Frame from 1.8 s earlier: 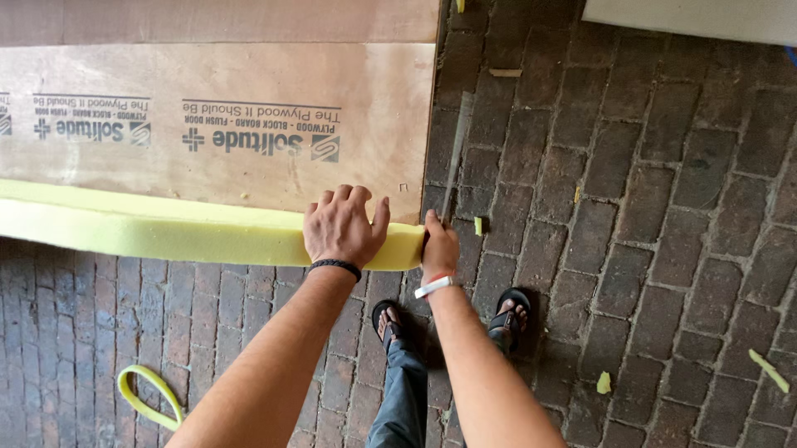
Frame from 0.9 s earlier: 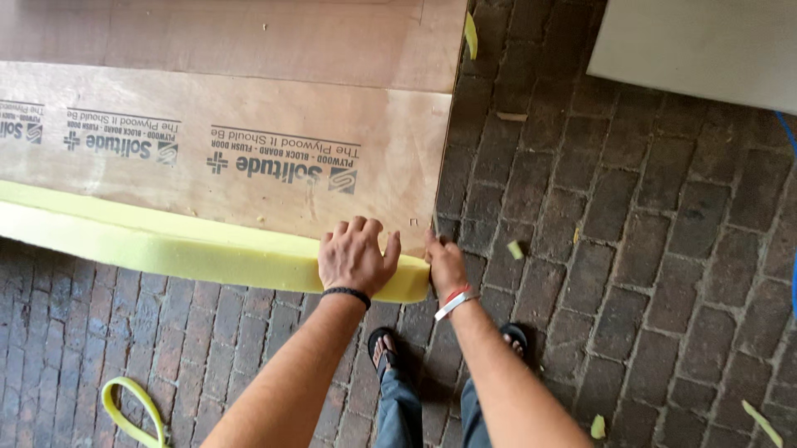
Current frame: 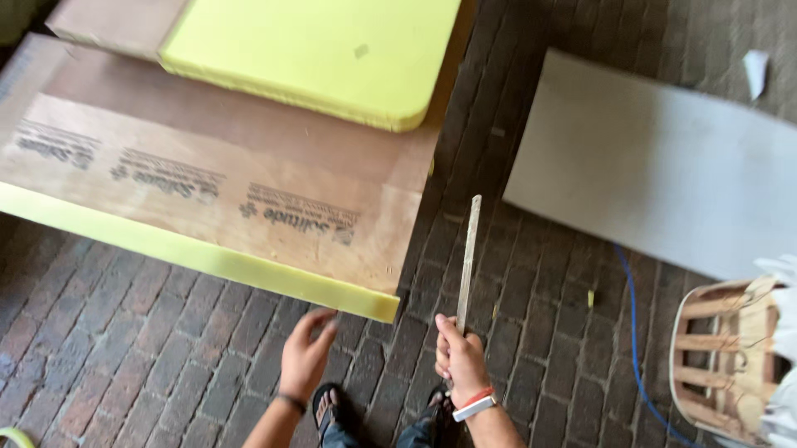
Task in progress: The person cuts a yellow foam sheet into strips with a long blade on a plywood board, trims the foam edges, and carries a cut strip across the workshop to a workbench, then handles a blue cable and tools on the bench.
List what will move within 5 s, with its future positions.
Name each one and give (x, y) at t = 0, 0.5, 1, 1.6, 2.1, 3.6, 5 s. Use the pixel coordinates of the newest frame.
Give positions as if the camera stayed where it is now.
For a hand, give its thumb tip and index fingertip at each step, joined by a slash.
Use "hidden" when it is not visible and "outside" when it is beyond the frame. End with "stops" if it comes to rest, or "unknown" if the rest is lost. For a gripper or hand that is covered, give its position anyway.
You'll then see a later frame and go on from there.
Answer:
long steel blade: (468, 268) (514, 290) (512, 301) (584, 142) (387, 106) outside outside
left hand: (332, 327)/(330, 313) (142, 317)/(217, 281) (97, 311)/(177, 283) (277, 233)/(261, 207) (155, 343)/(112, 317) outside outside
right hand: (443, 317)/(448, 336) (505, 337)/(472, 358) (482, 341)/(457, 358) (561, 165)/(549, 191) (381, 136)/(385, 156) outside outside

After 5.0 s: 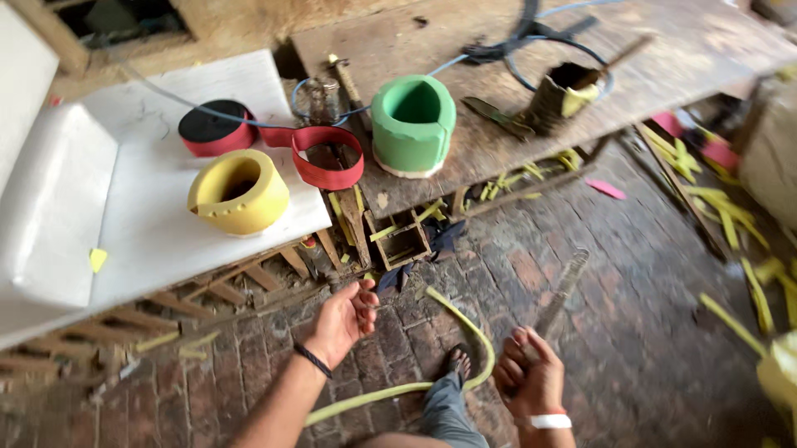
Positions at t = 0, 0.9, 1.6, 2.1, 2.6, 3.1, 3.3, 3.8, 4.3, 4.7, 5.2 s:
long steel blade: (558, 299) (497, 83) (397, 39) (357, 48) (374, 57) (406, 90) (437, 85) (501, 127) (470, 115) (427, 141) (425, 141)
green foam roll: (412, 124) (414, 146) (338, 157) (264, 185) (222, 175) (231, 151) stops
hammer: (350, 93) (350, 93) (350, 93) (350, 93) (350, 93) (350, 93) (350, 93) (353, 95) (365, 106) (376, 123) (384, 120)
left hand: (355, 286)/(371, 289) (399, 134)/(378, 144) (290, 152)/(285, 161) (210, 190)/(202, 196) (186, 175)/(169, 183) (282, 106)/(271, 95) (339, 125)/(343, 126) (379, 148)/(363, 141) (386, 171)/(380, 164) (388, 202)/(383, 201) (322, 167)/(313, 156)
right hand: (526, 329)/(524, 342) (491, 133)/(484, 140) (411, 86)/(408, 96) (376, 95)/(375, 104) (387, 106)/(389, 112) (410, 133)/(408, 135) (437, 128)/(434, 130) (489, 165)/(485, 168) (471, 156)/(466, 162) (441, 176)/(443, 172) (404, 149)/(403, 144)

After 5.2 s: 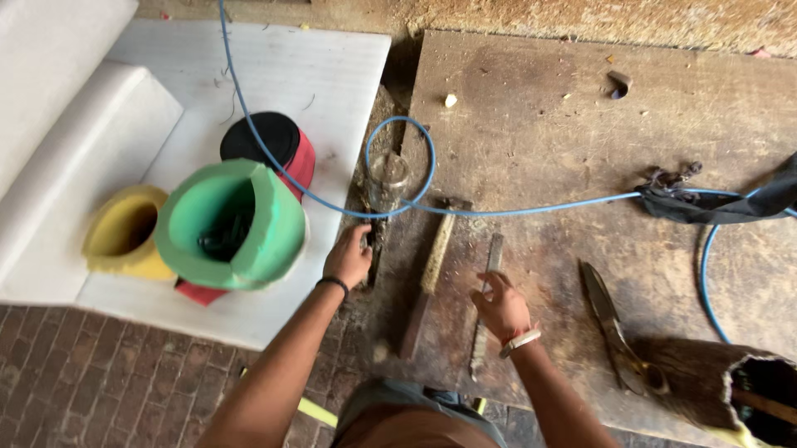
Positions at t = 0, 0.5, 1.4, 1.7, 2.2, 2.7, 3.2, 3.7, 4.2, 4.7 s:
green foam roll: (232, 225) (232, 225) (232, 225) (232, 225) (232, 225) (232, 225) (232, 225) (232, 225) (226, 200) (217, 180)
blue cable: (461, 212) (444, 238) (442, 50) outside (342, 45) (445, 85) (369, 91) stops
crusty glue can with stick: (722, 388) (722, 388) (722, 388) (722, 388) (722, 388) (722, 388) (763, 419) (725, 365) (504, 234) (285, 253)
left hand: (367, 249)/(365, 229) (379, 245)/(371, 245) (305, 31)/(303, 23) (279, 44)/(252, 5) (257, 76)/(245, 62) (406, 108)/(406, 80) (547, 312)/(551, 300) (438, 297)/(432, 280) (261, 245)/(220, 215) (211, 218)/(185, 200)
right hand: (470, 293)/(477, 276) (479, 256)/(485, 248) (516, 76)/(530, 70) (286, 6)/outside (512, 248)/(520, 239) outside outside (727, 374)/(717, 375) (543, 271)/(539, 265) (328, 262)/(337, 277)

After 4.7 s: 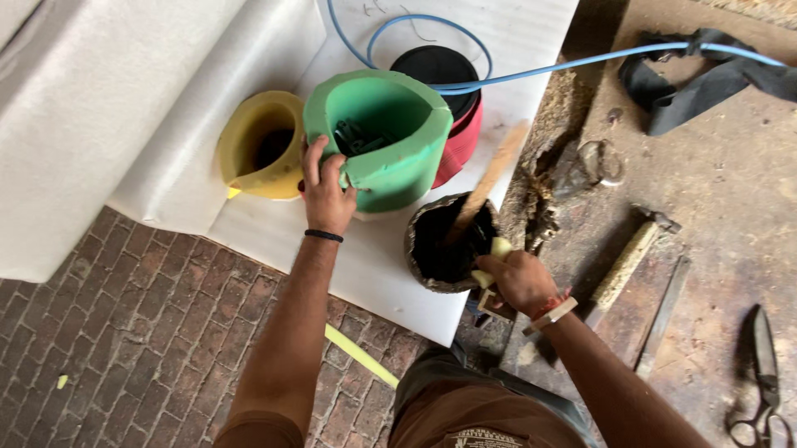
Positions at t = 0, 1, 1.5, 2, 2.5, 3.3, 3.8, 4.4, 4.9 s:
hammer: (619, 276) (618, 287) (598, 275) (619, 291) (619, 291) (619, 291) (610, 274) (601, 291) outside
blue cable: (542, 70) (542, 70) (542, 70) (782, 45) (615, 23) (719, 123) (683, 170) (683, 170) outside
crusty glue can with stick: (453, 241) (423, 245) stops
large tailor scissors: (766, 380) (740, 390) (713, 368) (713, 368) (735, 373) (783, 383) (780, 358) outside outside
left hand: (357, 179)/(344, 157) (610, 321)/(614, 290) (576, 323)/(570, 292) (636, 225)/(626, 196) outside/(590, 14) (730, 197)/(724, 192) (559, 305)/(583, 275) (591, 235)/(561, 206) outside
right hand: (486, 256)/(485, 271) (742, 385)/(786, 386) (744, 331)/(783, 329) outside (760, 92)/(710, 102) (712, 385)/(726, 381) (666, 350)/(676, 347) (643, 320)/(633, 312) (641, 325)/(633, 319)

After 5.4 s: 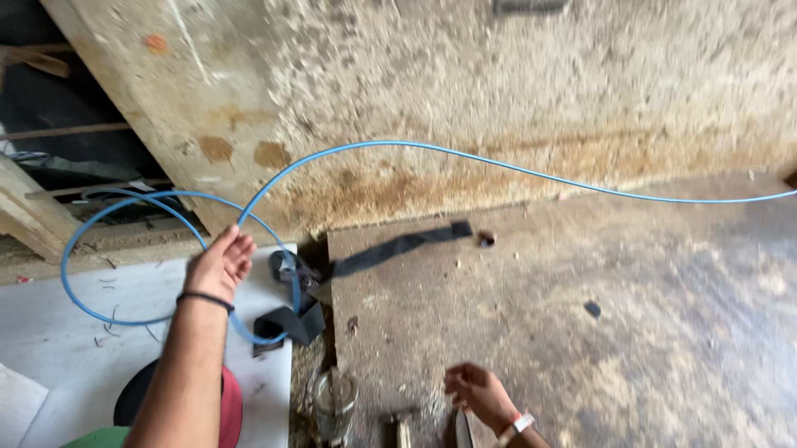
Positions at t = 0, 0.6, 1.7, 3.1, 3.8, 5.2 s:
blue cable: (293, 168) (260, 83) (167, 5) (223, 242) (205, 241) (172, 5)
left hand: (237, 228)/(240, 234) (186, 166)/(198, 171) (91, 29)/(79, 24) (317, 277)/(324, 260) (289, 283)/(290, 264) (157, 108)/(101, 51)
right hand: (449, 374)/(447, 374) (411, 94)/(426, 91) outside (287, 181)/(291, 178) (373, 369)/(393, 375) outside

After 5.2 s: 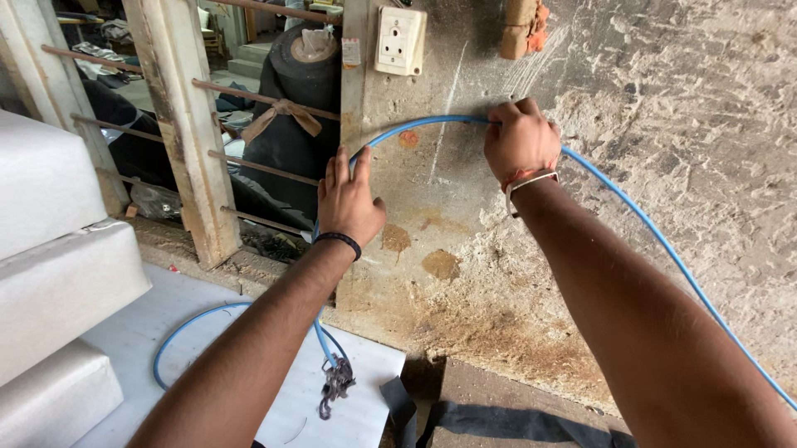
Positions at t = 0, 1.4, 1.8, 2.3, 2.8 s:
blue cable: (430, 119) (489, 314) outside outside outside
left hand: (377, 201)/(362, 144) (465, 370)/(457, 313) outside/(566, 434) outside outside
right hand: (494, 122)/(489, 118) (534, 405)/(547, 366) outside outside outside

